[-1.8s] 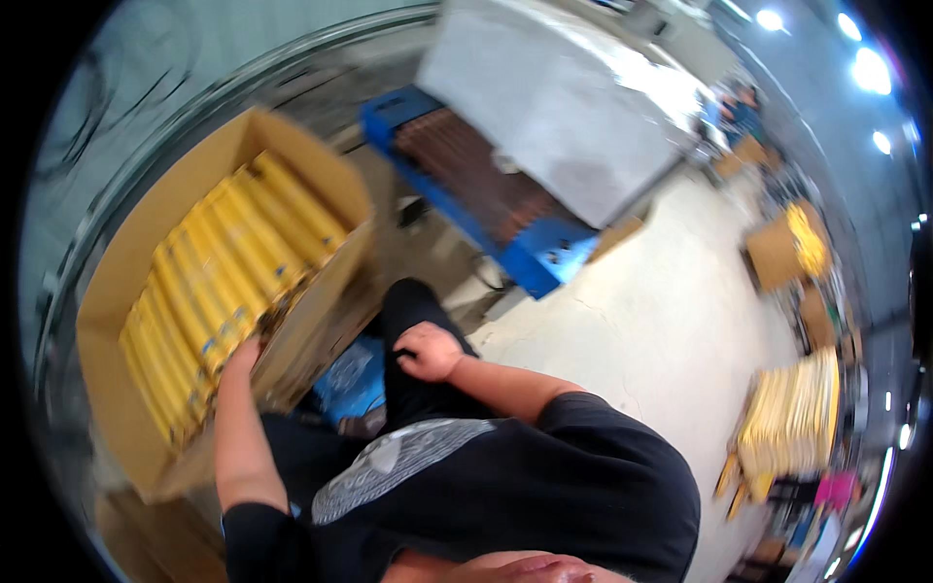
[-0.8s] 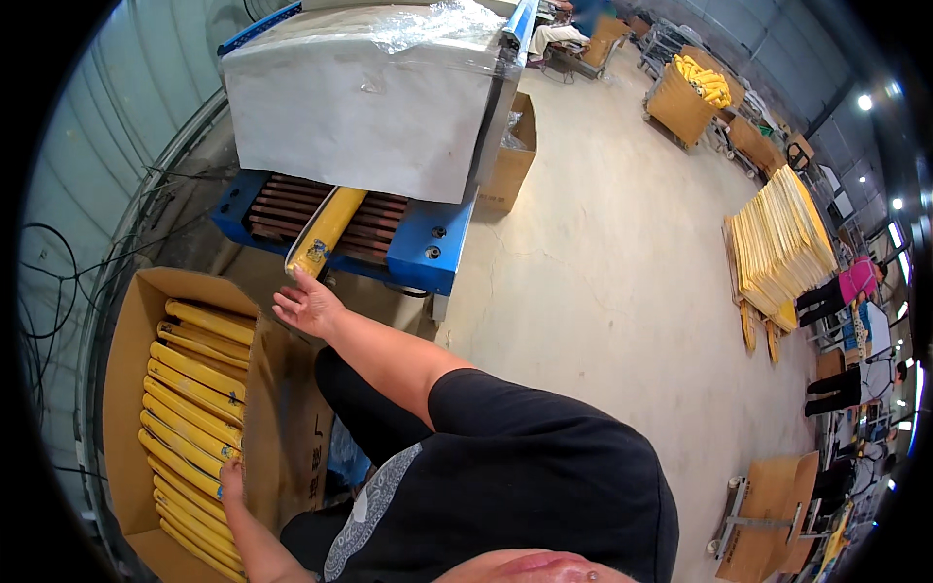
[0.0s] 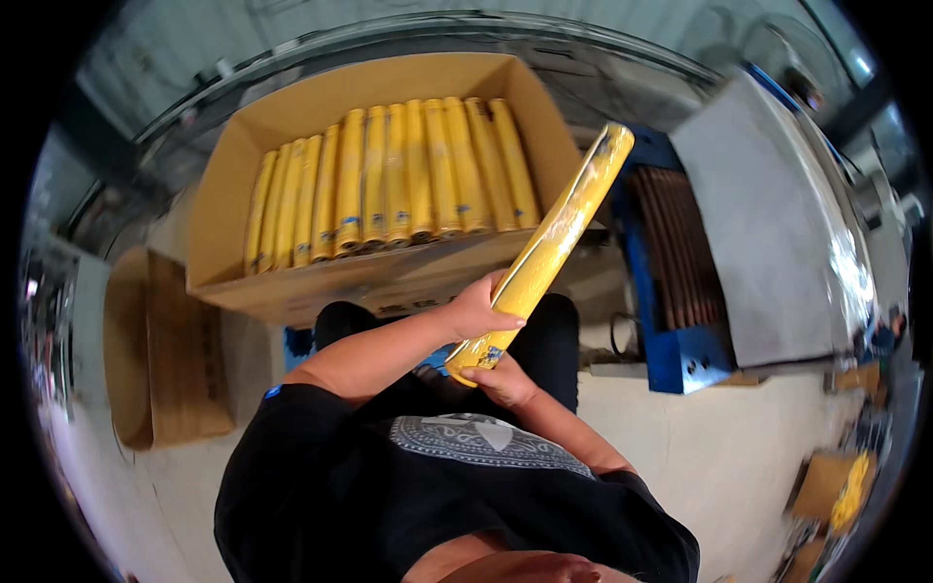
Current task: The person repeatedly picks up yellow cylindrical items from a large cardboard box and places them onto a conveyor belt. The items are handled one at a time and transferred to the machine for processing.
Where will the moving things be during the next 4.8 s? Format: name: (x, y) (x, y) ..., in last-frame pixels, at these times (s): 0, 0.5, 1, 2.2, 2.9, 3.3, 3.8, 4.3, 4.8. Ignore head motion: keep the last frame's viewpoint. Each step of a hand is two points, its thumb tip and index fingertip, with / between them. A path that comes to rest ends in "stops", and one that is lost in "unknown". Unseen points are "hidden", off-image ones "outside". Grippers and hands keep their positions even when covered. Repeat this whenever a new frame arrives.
yellow wrapped roll: (545, 251) (293, 155) (316, 181) stops
yellow wrapped roll: hidden (701, 274) (701, 274) (585, 266) (274, 163) (308, 186) (296, 180) (298, 194) (298, 194)
left hand: (519, 321)/(519, 278) (314, 179)/(308, 173) (332, 215)/(312, 205) (534, 278)/(531, 234) (285, 190)/(282, 176) (311, 210)/(294, 200) (312, 235)/(311, 235) (352, 255)/(351, 266) (353, 265)/(355, 260)
right hand: (464, 373)/(457, 341) (535, 355)/(542, 333) (556, 335)/(559, 325) (484, 306)/(487, 290) (524, 344)/(534, 319) (526, 339)/(532, 324) (521, 330)/(526, 318) (535, 319)/(543, 302) (639, 288)/(619, 279)

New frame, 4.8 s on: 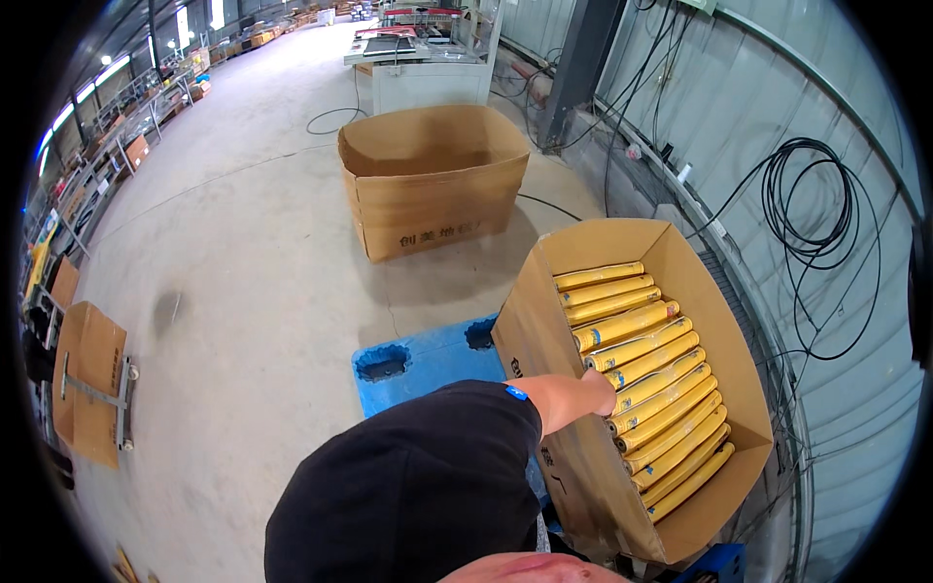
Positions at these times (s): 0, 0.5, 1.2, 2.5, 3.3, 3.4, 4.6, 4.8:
yellow wrapped roll: hidden hidden outside hidden (685, 429) (684, 432) (620, 300) (625, 301)
left hand: (598, 408)/(598, 406) (597, 400)/(596, 399) (605, 390)/(597, 379) (601, 393)/(596, 390) (638, 484)/(654, 462) (639, 466)/(654, 448) (585, 321)/(586, 309) (596, 340)/(597, 333)
right hand: outside outside outside outside (593, 480)/(604, 461) (591, 483)/(604, 462) (583, 542)/(585, 540) (621, 549)/(615, 545)

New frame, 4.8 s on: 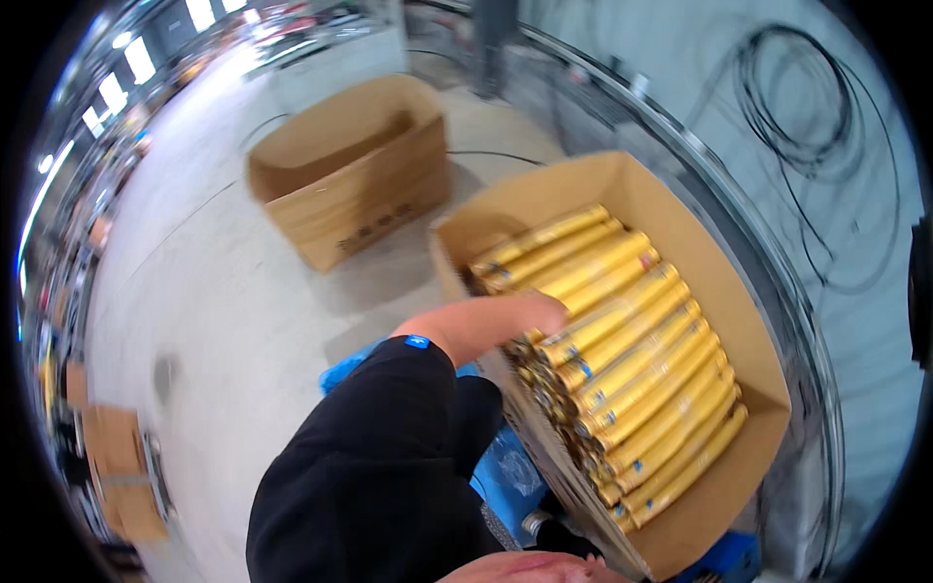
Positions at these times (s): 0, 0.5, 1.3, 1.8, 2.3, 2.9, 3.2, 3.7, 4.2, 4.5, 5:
yellow wrapped roll: hidden hidden outside outside outside outside (626, 497) (566, 233) (548, 244) (547, 239) (547, 251)
left hand: (551, 332)/(554, 319) (538, 371)/(529, 372) (552, 453)/(565, 443) (546, 449)/(566, 441) (543, 448)/(564, 441) outside/(604, 554) (583, 490)/(599, 452) (527, 261)/(533, 232) (521, 275)/(523, 266) (488, 277)/(477, 265) (539, 314)/(537, 307)
right hand: (598, 567)/(596, 557) outside outside outside outside outside/(571, 573) (513, 556)/(538, 524) (521, 559)/(529, 548) (519, 557)/(522, 547) (518, 553)/(520, 545) (520, 528)/(519, 520)

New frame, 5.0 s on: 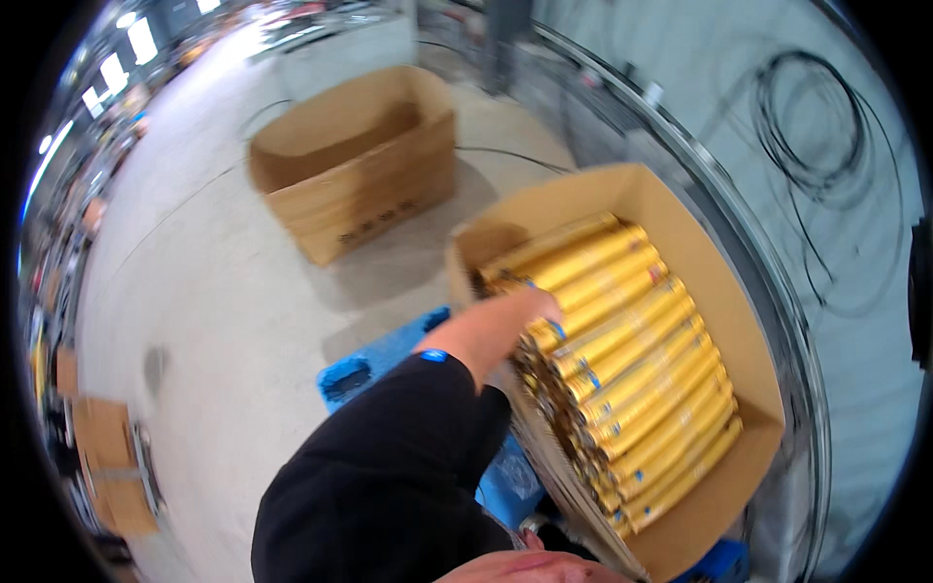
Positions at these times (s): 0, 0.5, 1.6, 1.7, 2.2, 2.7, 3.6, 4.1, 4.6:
yellow wrapped roll: hidden hidden hidden hidden outside outside outside outside (643, 456)
left hand: (562, 331)/(559, 323) (561, 390)/(544, 385) (556, 479)/(582, 458) (555, 479)/(579, 459) (555, 475)/(578, 464) (556, 475)/(578, 465) outside outside/(580, 570) (571, 456)/(593, 420)
right hand: (530, 538)/(527, 530) (589, 516)/(585, 505) outside outside outside outside outside/(513, 579) (470, 570)/(479, 533) (499, 567)/(502, 544)

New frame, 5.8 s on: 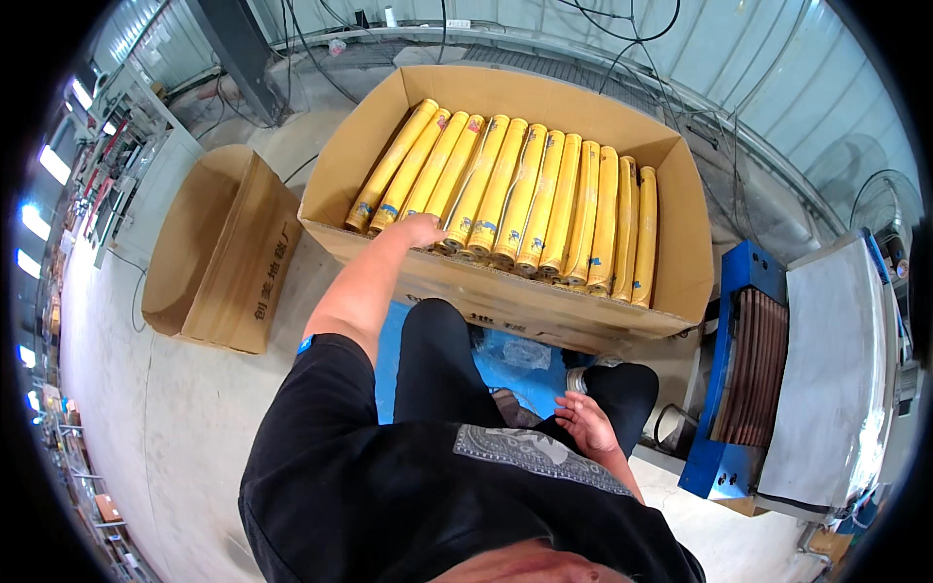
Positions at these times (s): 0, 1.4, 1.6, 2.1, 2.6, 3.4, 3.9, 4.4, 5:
yellow wrapped roll: hidden (753, 382) (753, 382) (753, 382) (716, 377) (657, 231) (650, 236) stops
left hand: (444, 236)/(432, 221) (378, 212)/(372, 208) (415, 202)/(410, 196) (536, 277)/(536, 265) (583, 313)/(584, 289) (659, 267)/(648, 253) (548, 291)/(539, 279) (549, 289)/(539, 273) (549, 286)/(538, 268)
right hand: (579, 406)/(569, 395) (653, 437)/(653, 441) (643, 428)/(645, 434) (700, 421)/(683, 413) (668, 377)/(666, 360) (601, 419)/(607, 399) (605, 405)/(604, 395) (613, 409)/(612, 400) (614, 407)/(612, 399)

